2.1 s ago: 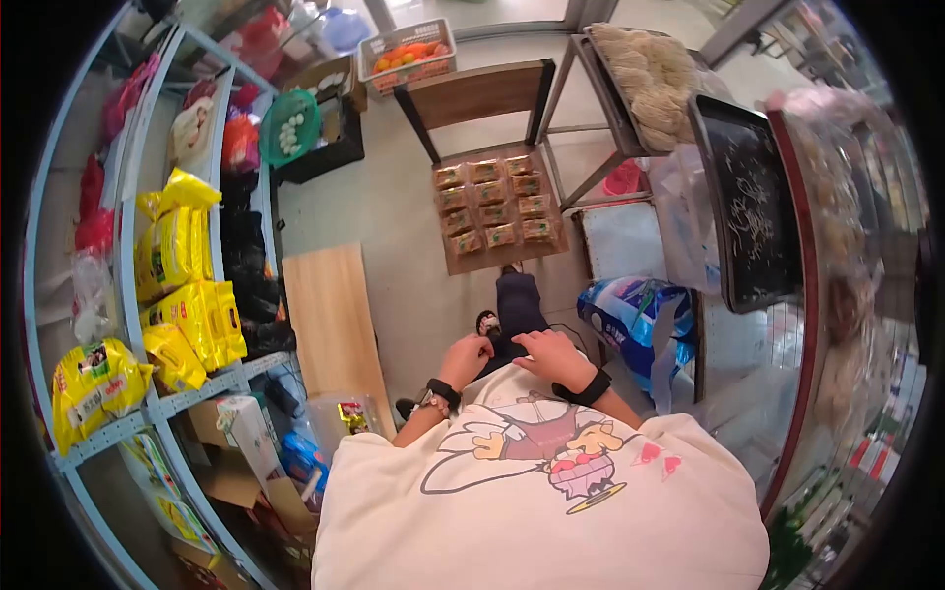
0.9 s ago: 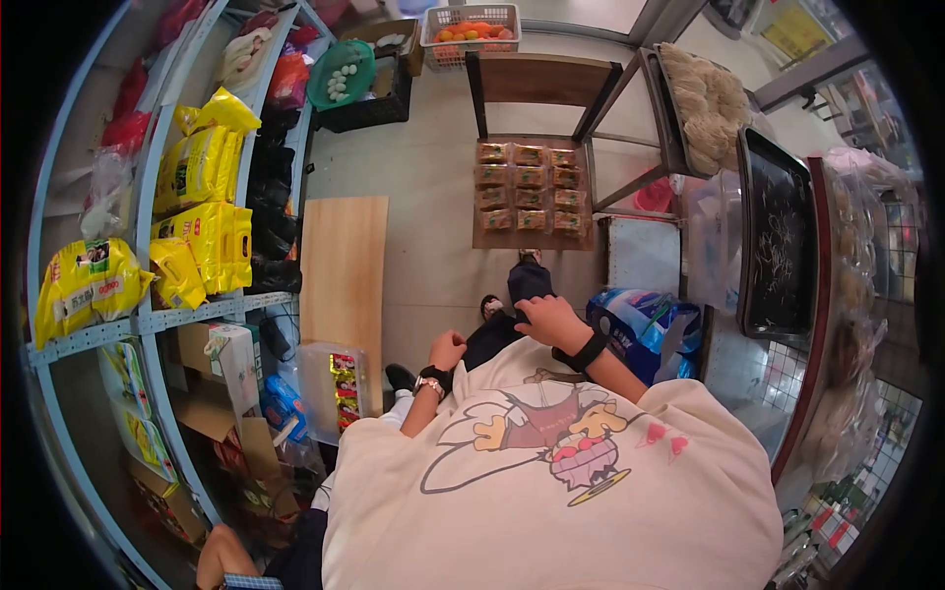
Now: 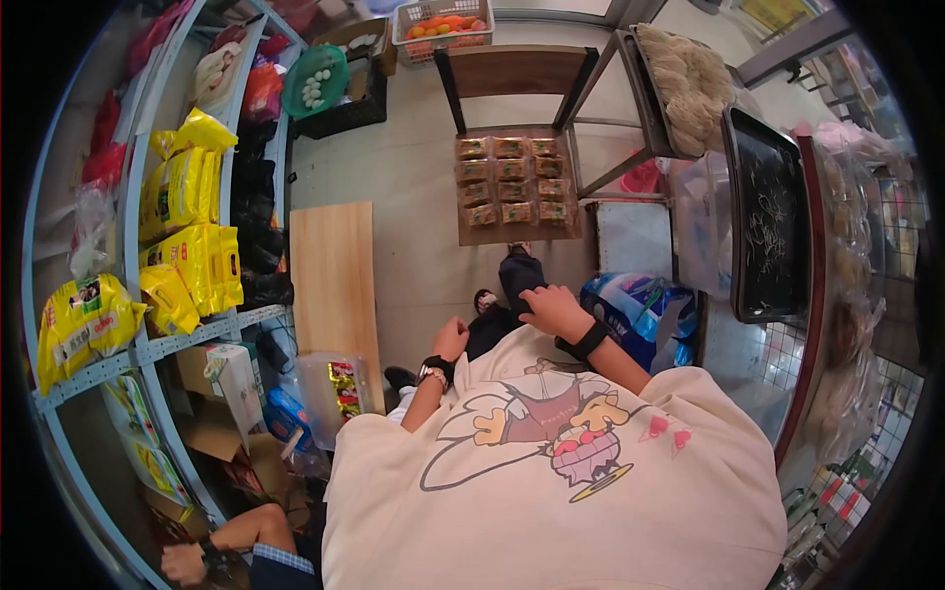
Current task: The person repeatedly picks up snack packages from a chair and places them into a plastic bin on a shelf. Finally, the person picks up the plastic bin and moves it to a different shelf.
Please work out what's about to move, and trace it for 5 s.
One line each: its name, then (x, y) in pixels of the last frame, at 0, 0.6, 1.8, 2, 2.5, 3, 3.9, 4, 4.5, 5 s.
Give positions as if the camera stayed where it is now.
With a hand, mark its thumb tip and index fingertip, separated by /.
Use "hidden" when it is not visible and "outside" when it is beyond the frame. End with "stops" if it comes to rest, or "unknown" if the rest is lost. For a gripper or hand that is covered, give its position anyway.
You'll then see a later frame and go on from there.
left hand: (466, 332)/(463, 327) (474, 273)/(469, 272) (534, 197)/(537, 195) (541, 214)/(542, 214) (532, 216)/(532, 211) (527, 218)/(527, 214) (521, 261)/(522, 263) (516, 250)/(517, 252) (528, 243)/(527, 241) (531, 238)/(530, 237)

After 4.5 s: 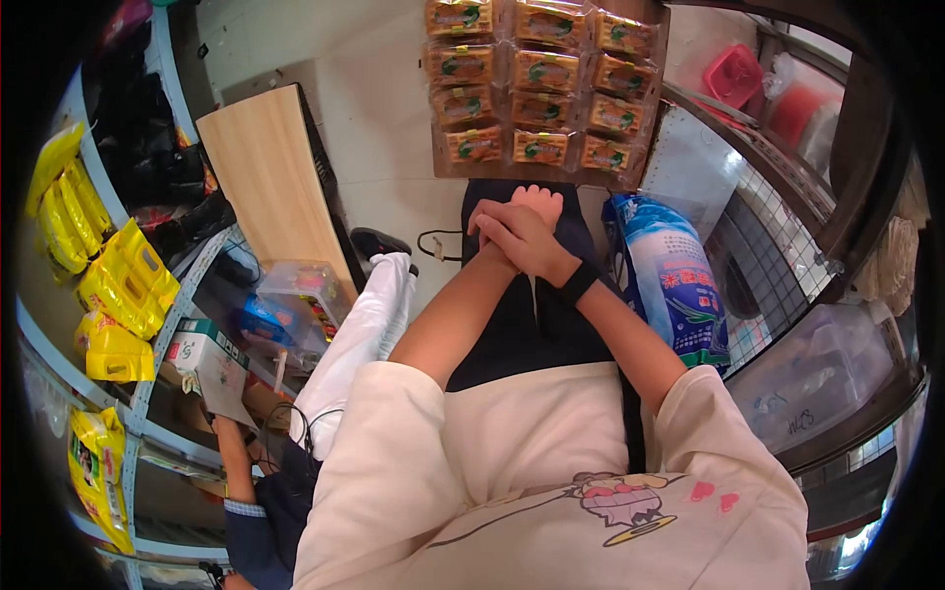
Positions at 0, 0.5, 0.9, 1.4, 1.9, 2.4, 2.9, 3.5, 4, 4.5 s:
yellow wrapped snack package: (545, 71) (545, 71) (545, 71) (545, 71) (545, 71) (543, 69) (554, 202) (630, 464) (640, 510) (645, 497)
left hand: (550, 213)/(550, 207) (557, 210)/(555, 203) (556, 210)/(556, 206) (544, 203)/(544, 200) (518, 110)/(507, 93) (531, 92)/(505, 69) (530, 232)/(519, 182) (583, 494)/(618, 464) (631, 526)/(650, 519) (642, 502)/(658, 498)
right hand: (480, 221)/(478, 231) (489, 242)/(489, 243) (457, 246)/(464, 239) (462, 238)/(465, 227) (546, 116)/(545, 104) (577, 76)/(579, 63) (592, 222)/(585, 200) (633, 473)/(650, 452) (630, 515)/(638, 505) (641, 508)/(645, 504)

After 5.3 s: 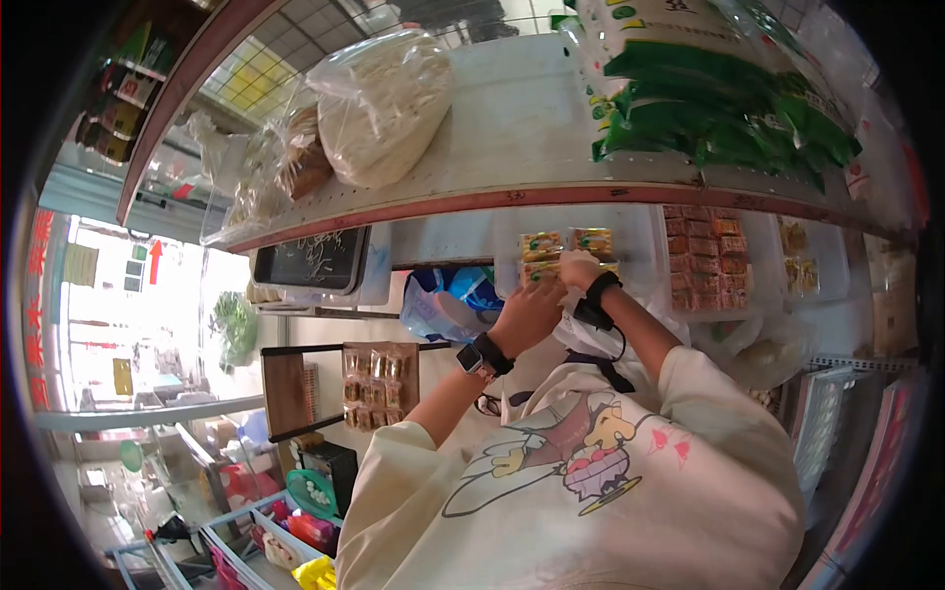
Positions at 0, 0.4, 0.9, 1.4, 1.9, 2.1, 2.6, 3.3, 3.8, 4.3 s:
yellow wrapped snack package: (351, 386) (351, 386) (351, 386) (351, 386) (351, 386) (351, 386) (351, 386) (349, 391) (352, 420) (326, 448)
left hand: (559, 309)/(563, 291) (522, 361)/(525, 347) (441, 472)/(444, 470) (421, 478)/(424, 475) (429, 469)/(433, 468) (408, 448)/(414, 446) (345, 401)/(342, 404) (348, 396)/(351, 401) (353, 434)/(350, 432) (331, 463)/(317, 456)
right hand: (562, 273)/(567, 267) (552, 264)/(555, 261) (399, 377)/(389, 379) (317, 429)/(310, 432) (346, 389)/(345, 391) (359, 384)/(360, 384) (348, 378)/(349, 378) (346, 385)/(351, 378) (351, 411)/(358, 405) (329, 446)/(336, 435)

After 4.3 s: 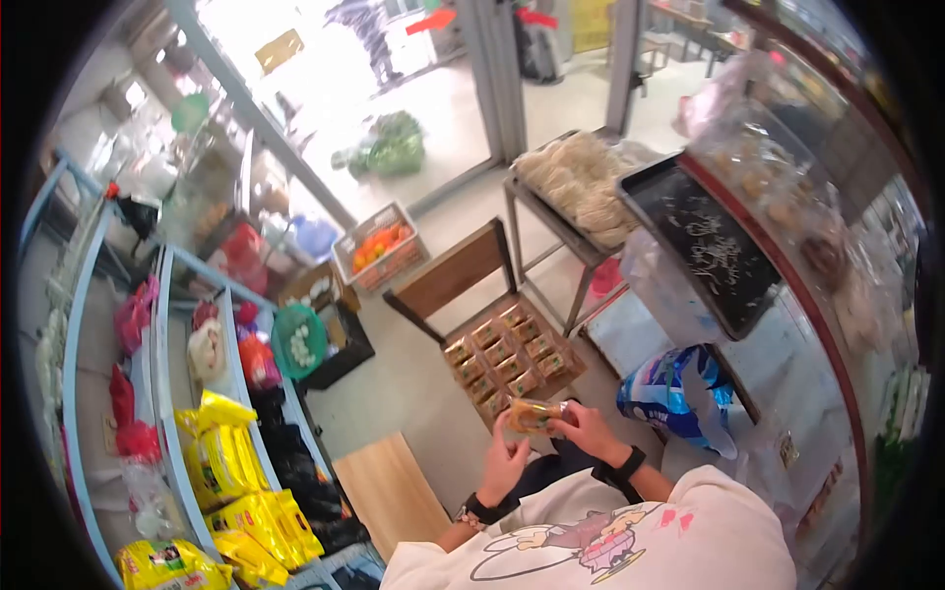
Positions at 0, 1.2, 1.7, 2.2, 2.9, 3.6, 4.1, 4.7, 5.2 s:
yellow wrapped snack package: (533, 417) (805, 468) (780, 475) stops
left hand: (528, 442)/(508, 414) (810, 463)/(807, 458) (782, 472)/(774, 470) (806, 456)/(797, 458) (680, 480)/(680, 473) (523, 497)/(524, 490) (522, 499)/(526, 500) (504, 397)/(501, 394) (499, 378)/(497, 378)
right hand: (552, 424)/(564, 419) (814, 474)/(811, 479) (786, 484)/(801, 464) (781, 488)/(790, 467) (777, 463)/(779, 449) (609, 450)/(596, 439) (562, 436)/(553, 436) (521, 372)/(521, 367) (520, 364)/(524, 356)

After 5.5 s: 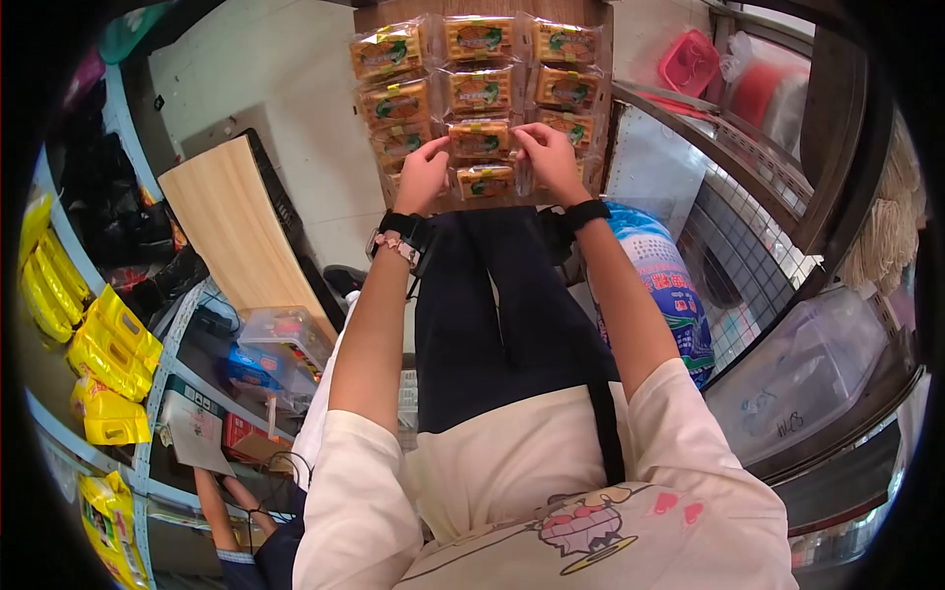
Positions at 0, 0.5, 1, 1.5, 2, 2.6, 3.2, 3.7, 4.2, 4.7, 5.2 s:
yellow wrapped snack package: (480, 140) (483, 196) (416, 504) (521, 517) (598, 517) (643, 514) (664, 456) (656, 450) (660, 458) (660, 458) hidden
left hand: (444, 154)/(451, 140) (456, 212)/(449, 200) (402, 512)/(394, 488) (494, 518)/(483, 499) (578, 514)/(592, 499) (648, 517)/(658, 510) (671, 448)/(681, 441) (653, 454)/(658, 448) (602, 524)/(605, 522) (550, 531)/(562, 529) (460, 537)/(478, 534)
right hand: (518, 132)/(513, 133) (539, 207)/(531, 205) (458, 514)/(459, 489) (557, 526)/(560, 511) (610, 527)/(616, 519) (637, 518)/(643, 509) (651, 472)/(653, 467) outside outside outside outside

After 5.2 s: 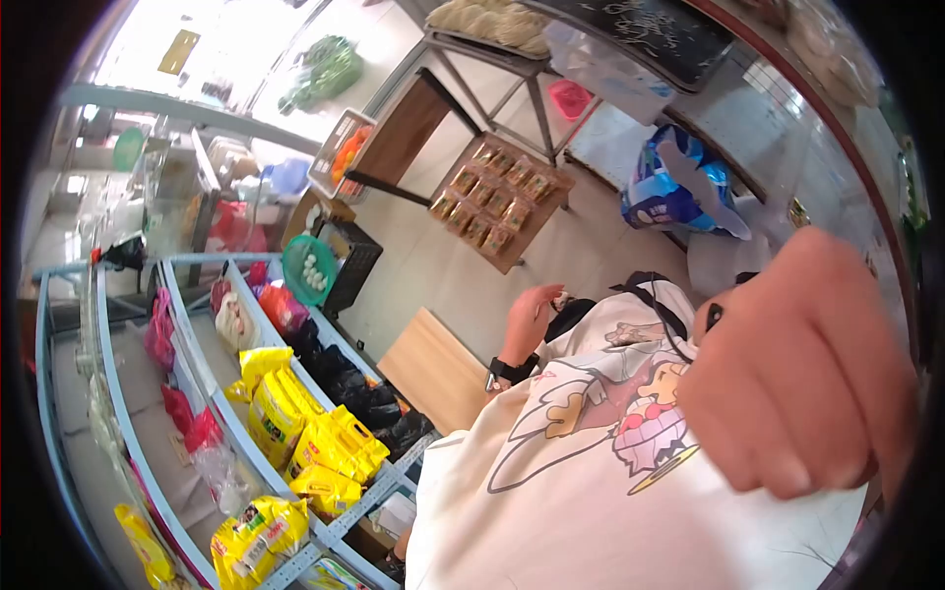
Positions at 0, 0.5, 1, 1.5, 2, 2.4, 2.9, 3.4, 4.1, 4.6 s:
yellow wrapped snack package: (515, 214) (515, 214) (515, 214) (515, 214) (516, 217) (515, 219) (516, 227) (484, 218) (575, 212) (769, 227)
left hand: (545, 305)/(554, 290) (516, 298)/(522, 284) (502, 248)/(505, 240) (516, 235)/(514, 240) (517, 231)/(519, 240) (512, 231)/(515, 232) (508, 240)/(513, 242) (461, 230)/(464, 234) (540, 210)/(548, 230) (762, 207)/(761, 223)

